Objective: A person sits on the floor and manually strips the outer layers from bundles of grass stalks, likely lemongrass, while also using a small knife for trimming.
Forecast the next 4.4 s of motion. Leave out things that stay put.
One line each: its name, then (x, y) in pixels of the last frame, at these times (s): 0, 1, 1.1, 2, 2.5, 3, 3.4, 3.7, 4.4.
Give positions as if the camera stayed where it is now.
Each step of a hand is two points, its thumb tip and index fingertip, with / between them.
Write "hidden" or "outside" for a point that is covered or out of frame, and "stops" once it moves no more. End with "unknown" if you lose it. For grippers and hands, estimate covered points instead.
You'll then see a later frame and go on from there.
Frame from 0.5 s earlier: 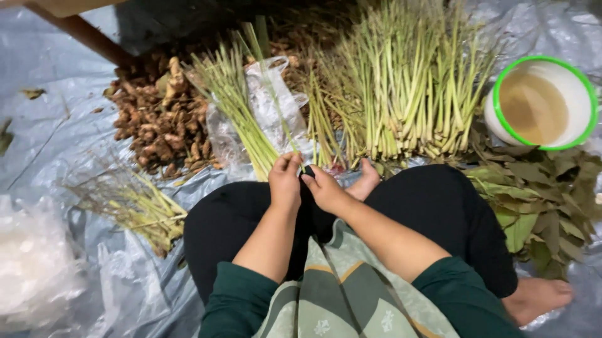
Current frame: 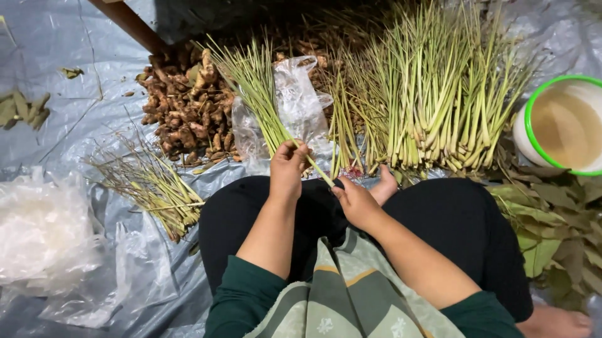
lemongrass stalk: (280, 128) (255, 112) hidden hidden hidden hidden hidden hidden hidden
lemongrass stalk: hidden hidden hidden hidden hidden (372, 118) (384, 95) (382, 98) (299, 91)
small black cloth: (338, 185) (350, 201) (346, 204) (341, 204) (362, 184) (407, 172) (374, 169) (382, 169) (373, 179)
left hand: (302, 144)/(299, 141) (279, 138)/(259, 123) (291, 139)/(282, 122) (372, 156)/(370, 156) (392, 157)/(383, 156) (344, 177)/(352, 169) (356, 183)/(361, 171) (357, 176)/(359, 164) (353, 166)/(346, 153)
right hand: (333, 191)/(336, 186) (346, 205)/(346, 191) (340, 211)/(338, 203) (334, 209)/(330, 206) (351, 176)/(350, 177) (435, 145)/(417, 154) (360, 164)/(364, 156) (368, 158)/(370, 156) (358, 176)/(361, 172)

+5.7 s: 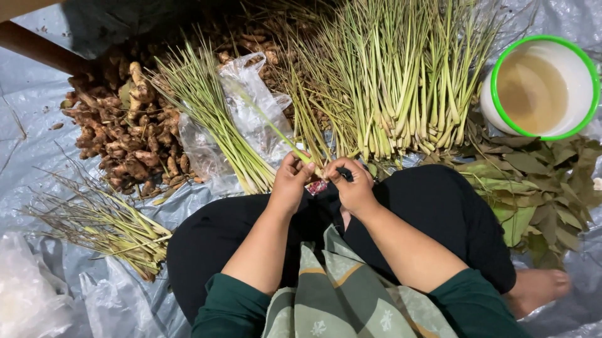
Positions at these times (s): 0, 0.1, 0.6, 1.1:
lemongrass stalk: (256, 110) (245, 111) (231, 116) (201, 137)
small black cloth: (344, 175) (344, 172) (342, 173) (332, 170)

